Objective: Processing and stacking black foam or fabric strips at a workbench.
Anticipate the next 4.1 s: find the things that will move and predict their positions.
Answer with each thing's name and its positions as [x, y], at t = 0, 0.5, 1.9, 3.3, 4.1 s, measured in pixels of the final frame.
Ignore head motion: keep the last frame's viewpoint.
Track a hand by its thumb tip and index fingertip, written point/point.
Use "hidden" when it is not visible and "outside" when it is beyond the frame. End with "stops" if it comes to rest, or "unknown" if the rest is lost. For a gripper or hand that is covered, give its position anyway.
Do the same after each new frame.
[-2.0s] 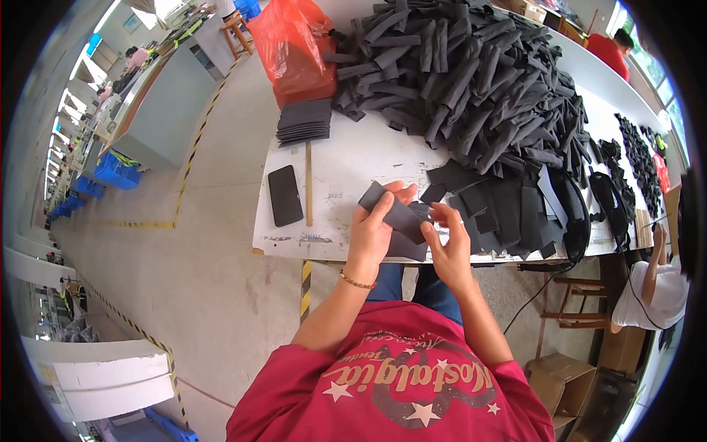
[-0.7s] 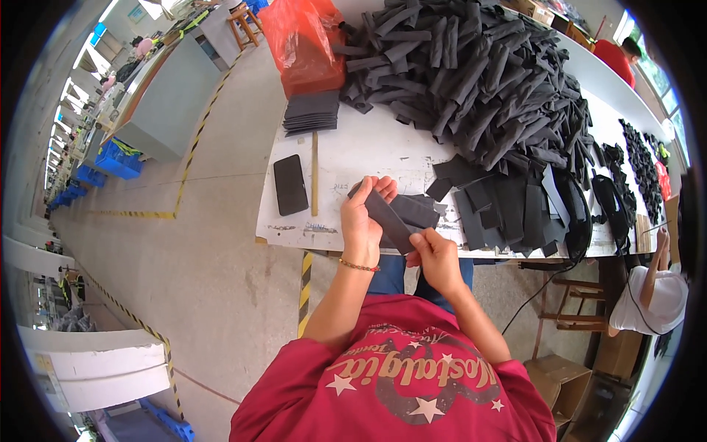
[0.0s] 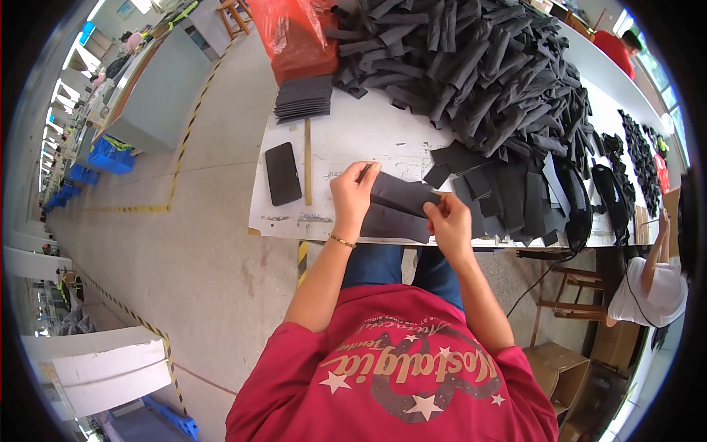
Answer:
dark gray fabric sleeve: hidden hidden [390, 121] [391, 147] [394, 165]
flat black insert strip: hidden hidden [505, 193] [448, 188] hidden
left hand: [375, 162]/[371, 164] [413, 101]/[409, 102] [383, 116]/[396, 122] [428, 152]/[430, 140] [418, 164]/[433, 161]
right hand: [427, 204]/[430, 206] [487, 199]/[493, 198] [501, 204]/[503, 203] [431, 197]/[448, 171] [433, 213]/[440, 199]

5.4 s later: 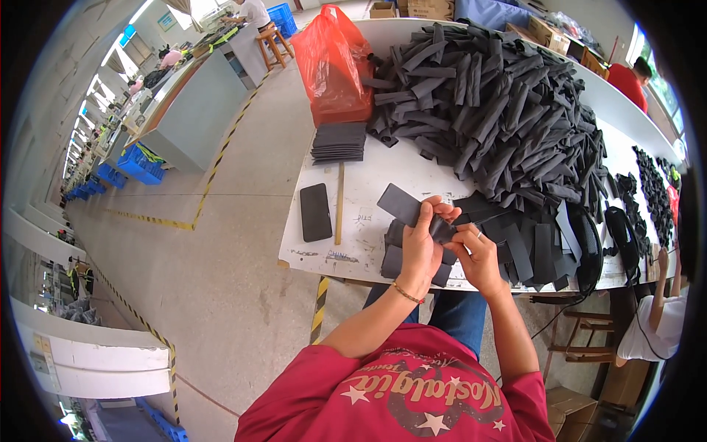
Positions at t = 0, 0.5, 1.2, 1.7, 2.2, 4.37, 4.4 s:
dark gray fabric sleeve: [415, 214] [412, 206] [413, 234] [422, 231] [419, 245] [439, 207] [440, 205]
left hand: [425, 203]/[439, 198] [412, 191]/[428, 180] [383, 203]/[390, 200] [394, 198]/[398, 201] [402, 166]/[398, 164] [396, 236]/[403, 231] [396, 235]/[403, 231]
right hand: [450, 246]/[456, 241] [460, 227]/[457, 222] [446, 247]/[456, 244] [455, 231]/[455, 237] [483, 253]/[488, 250] [463, 234]/[465, 228] [463, 235]/[465, 228]

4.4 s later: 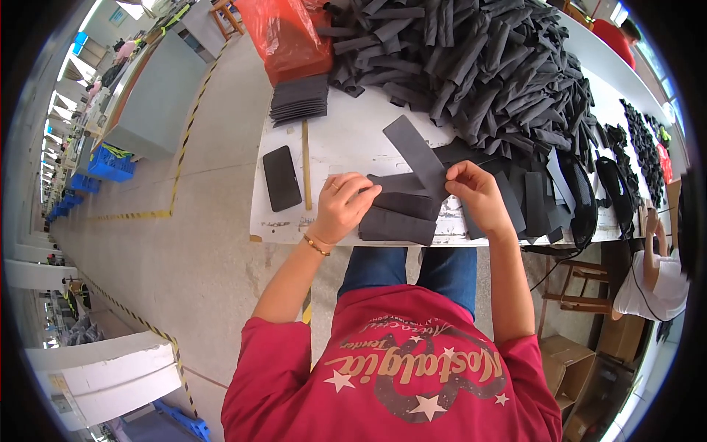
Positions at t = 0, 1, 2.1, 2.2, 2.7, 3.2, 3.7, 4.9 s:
dark gray fabric sleeve: [418, 156] [393, 218] [406, 224] stops
dark gray fabric sleeve: hidden hidden hidden hidden hidden [401, 115] [386, 133] [376, 152]
flat black insert strip: hidden hidden hidden hidden hidden [475, 196] [442, 188] [439, 186]
left hand: [371, 193]/[378, 189] [377, 239]/[365, 220] [378, 170]/[374, 164] [400, 121]/[396, 119] [482, 107]/[470, 100] [394, 103]/[409, 111] [383, 124]/[391, 129] [414, 145]/[421, 138]
right hand: [447, 188]/[449, 180] [424, 225]/[426, 216] [483, 190]/[494, 186] [498, 193]/[509, 188] [511, 195]/[512, 184] [460, 203]/[473, 190] [429, 195]/[436, 174] [418, 187]/[434, 160]

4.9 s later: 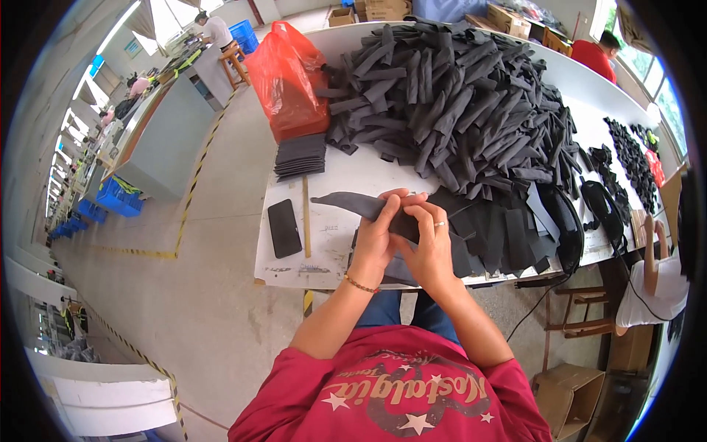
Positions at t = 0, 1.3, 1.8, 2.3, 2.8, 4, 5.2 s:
dark gray fabric sleeve: [362, 206] [376, 210] [375, 208] [375, 217] [369, 214] [384, 223] [418, 255]
left hand: [394, 198]/[401, 191] [374, 190]/[390, 182] [377, 192]/[392, 184] [343, 187]/[362, 181] [330, 189]/[349, 183] [340, 189]/[356, 183] [393, 231]/[398, 232]
right hand: [401, 234]/[411, 210] [422, 239]/[424, 235] [417, 240]/[418, 235] [415, 244]/[418, 238] [406, 242]/[412, 237] [403, 248]/[406, 238] [415, 230]/[409, 230]

